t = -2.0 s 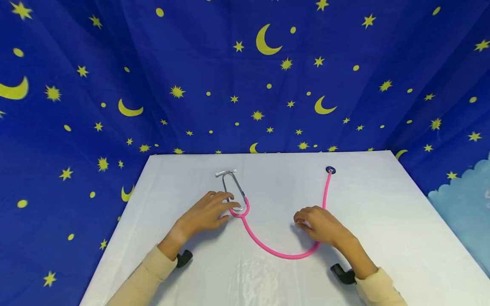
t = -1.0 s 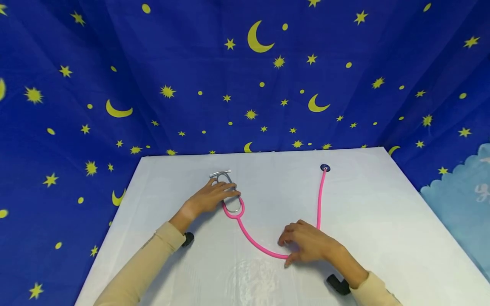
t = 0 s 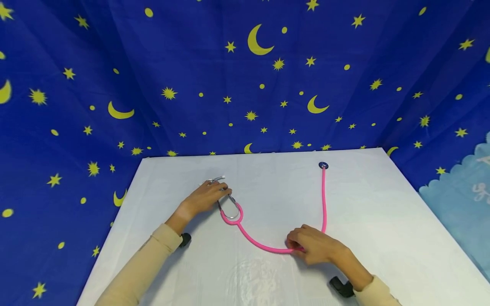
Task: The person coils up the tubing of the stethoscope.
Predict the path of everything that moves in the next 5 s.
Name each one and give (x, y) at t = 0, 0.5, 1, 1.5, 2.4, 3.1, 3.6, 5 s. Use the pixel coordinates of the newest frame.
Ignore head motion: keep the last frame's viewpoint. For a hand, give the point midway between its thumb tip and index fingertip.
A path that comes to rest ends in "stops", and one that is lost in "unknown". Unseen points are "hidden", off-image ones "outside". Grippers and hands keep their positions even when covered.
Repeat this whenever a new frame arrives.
pink stethoscope: (250, 239) (252, 241) (259, 233) (272, 211) (277, 201) (272, 218) (285, 224) (280, 202)
left hand: (221, 198) (221, 200) (224, 199) (229, 190) (237, 190) (255, 210) (267, 221) (262, 203)
right hand: (291, 253) (296, 248) (292, 247) (289, 234) (285, 233) (274, 221) (278, 205) (273, 214)

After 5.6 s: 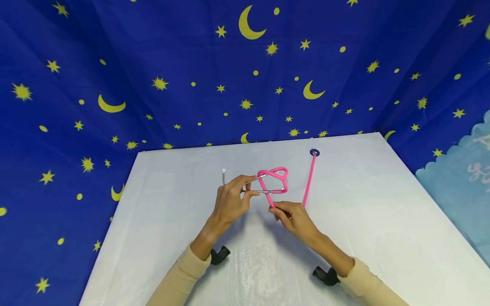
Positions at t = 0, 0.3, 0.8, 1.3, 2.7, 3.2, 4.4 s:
pink stethoscope: (270, 183) (266, 180) (260, 177) (261, 181) (281, 211) (277, 203) (263, 184)
left hand: (256, 186) (252, 184) (246, 181) (248, 185) (267, 213) (266, 205) (252, 187)
right hand: (268, 214) (270, 223) (282, 226) (288, 216) (284, 175) (273, 179) (271, 209)

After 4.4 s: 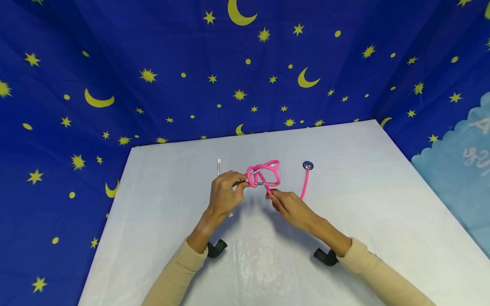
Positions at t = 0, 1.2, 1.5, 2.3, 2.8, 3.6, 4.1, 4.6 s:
pink stethoscope: (258, 177) (239, 180) (241, 188) (257, 204) (256, 205) (242, 177) (238, 171) (238, 177)
left hand: (247, 181) (231, 185) (233, 191) (249, 208) (247, 207) (228, 182) (224, 176) (225, 181)
right hand: (267, 201) (260, 217) (253, 216) (260, 177) (257, 165) (257, 190) (256, 211) (256, 223)

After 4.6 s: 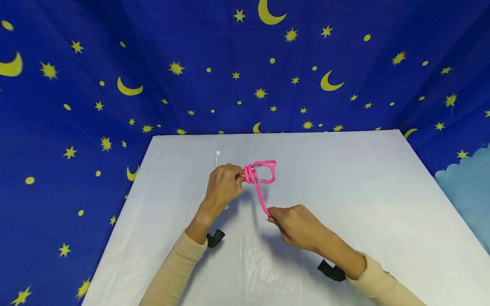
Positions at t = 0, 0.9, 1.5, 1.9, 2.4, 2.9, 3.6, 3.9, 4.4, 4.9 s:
pink stethoscope: (254, 174) (269, 197) (271, 199) (265, 188) (266, 187) (264, 184) (259, 175) (259, 175) (259, 175) (264, 180)
left hand: (240, 177) (258, 195) (256, 197) (250, 187) (252, 186) (250, 184) (245, 179) (244, 179) (244, 179) (250, 182)
right hand: (269, 221) (274, 184) (272, 180) (269, 185) (269, 188) (271, 189) (271, 202) (269, 208) (265, 213) (276, 214)

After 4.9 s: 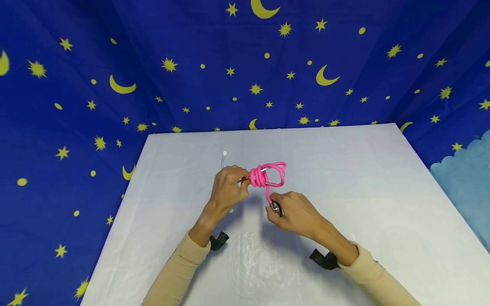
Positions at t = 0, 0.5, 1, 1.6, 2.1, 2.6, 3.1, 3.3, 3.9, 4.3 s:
right hand: (272, 211) (272, 204) (274, 188) (273, 182) (275, 176) (269, 170) stops

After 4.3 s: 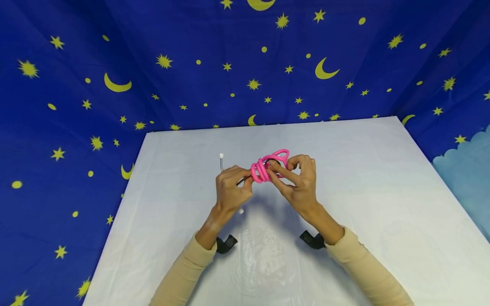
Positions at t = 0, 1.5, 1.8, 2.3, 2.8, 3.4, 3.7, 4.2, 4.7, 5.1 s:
pink stethoscope: (261, 171) (262, 169) (261, 169) (260, 167) (262, 167) (266, 178) (265, 182) (261, 181) (261, 186) (263, 188)
left hand: (250, 175) (252, 175) (251, 175) (249, 175) (254, 173) (255, 183) (252, 183) (246, 181) (245, 187) (244, 192)
right hand: (268, 167) (275, 163) (276, 161) (275, 162) (274, 162) (276, 178) (275, 182) (272, 182) (272, 187) (273, 189)

